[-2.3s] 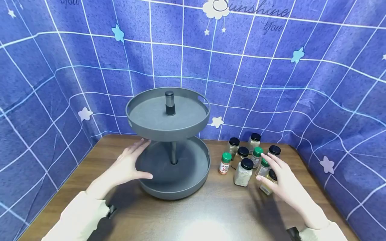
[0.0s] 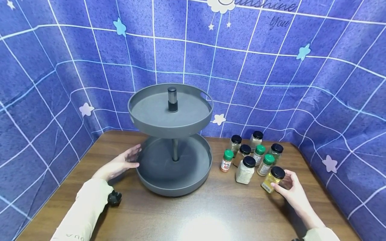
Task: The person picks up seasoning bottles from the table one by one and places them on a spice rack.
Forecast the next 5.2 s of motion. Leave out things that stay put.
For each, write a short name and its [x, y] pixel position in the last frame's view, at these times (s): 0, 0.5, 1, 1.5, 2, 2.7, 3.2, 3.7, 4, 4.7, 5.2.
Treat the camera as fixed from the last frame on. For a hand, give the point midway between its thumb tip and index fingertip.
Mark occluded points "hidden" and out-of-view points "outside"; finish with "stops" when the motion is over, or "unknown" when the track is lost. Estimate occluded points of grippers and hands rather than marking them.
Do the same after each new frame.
yellow spice jar with black lid: [273, 180] [272, 180] [272, 179] [275, 171] [278, 159] [266, 138] [247, 130] [237, 128] [232, 128] [221, 134] [215, 138]
right hand: [273, 179] [273, 178] [273, 176] [275, 168] [278, 156] [266, 134] [247, 126] [236, 124] [231, 124] [220, 130] [214, 134]

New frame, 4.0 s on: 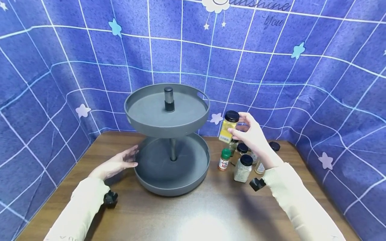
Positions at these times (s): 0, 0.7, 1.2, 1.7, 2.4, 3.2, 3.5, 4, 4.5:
yellow spice jar with black lid: [229, 127] [218, 133] [212, 137] [206, 139] [200, 142] stops
right hand: [228, 123] [217, 129] [211, 133] [204, 136] [198, 138] [197, 141] [197, 141] [197, 139] [199, 134]

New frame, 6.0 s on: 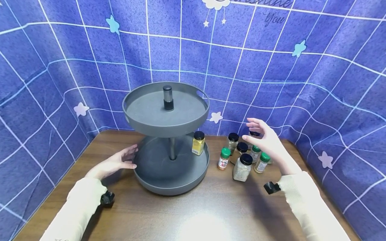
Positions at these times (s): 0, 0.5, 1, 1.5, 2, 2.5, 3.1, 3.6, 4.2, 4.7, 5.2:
white seasoning jar with black lid: [242, 168] [242, 168] [242, 168] [242, 168] [241, 167] [241, 166] [240, 166] [240, 166] [240, 168] [239, 164] [237, 157]
right hand: [241, 127] [252, 140] [248, 152] [243, 160] [242, 163] [241, 163] [241, 163] [241, 163] [241, 164] [239, 160] [237, 153]

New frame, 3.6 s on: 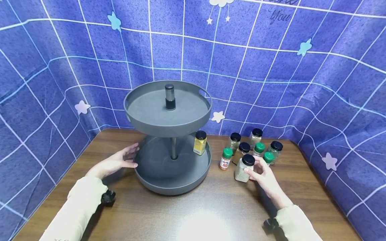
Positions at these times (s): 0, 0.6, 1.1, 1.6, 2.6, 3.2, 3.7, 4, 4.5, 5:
white seasoning jar with black lid: [244, 169] [244, 170] [243, 166] [242, 159] [228, 148] [215, 144] [207, 147] [205, 148] [204, 150] [204, 152]
right hand: [243, 164] [243, 165] [241, 161] [240, 154] [226, 142] [213, 137] [204, 141] [202, 142] [201, 144] [201, 147]

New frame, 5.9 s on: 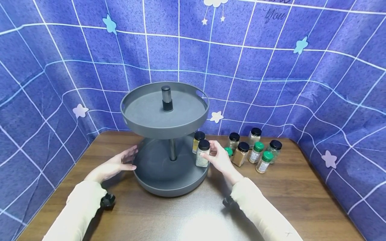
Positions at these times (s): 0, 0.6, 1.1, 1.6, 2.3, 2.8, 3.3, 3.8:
right hand: [200, 149] [200, 149] [202, 144] [211, 134] [226, 137] [229, 146] [227, 153] [224, 155]

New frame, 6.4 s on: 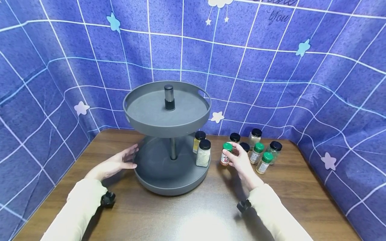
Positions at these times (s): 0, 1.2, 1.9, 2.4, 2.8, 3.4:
small green-capped bottle with red and white label: [226, 154] [219, 145] [212, 146] [205, 152] [201, 157] [199, 162]
right hand: [221, 147] [214, 139] [207, 140] [201, 145] [196, 150] [194, 156]

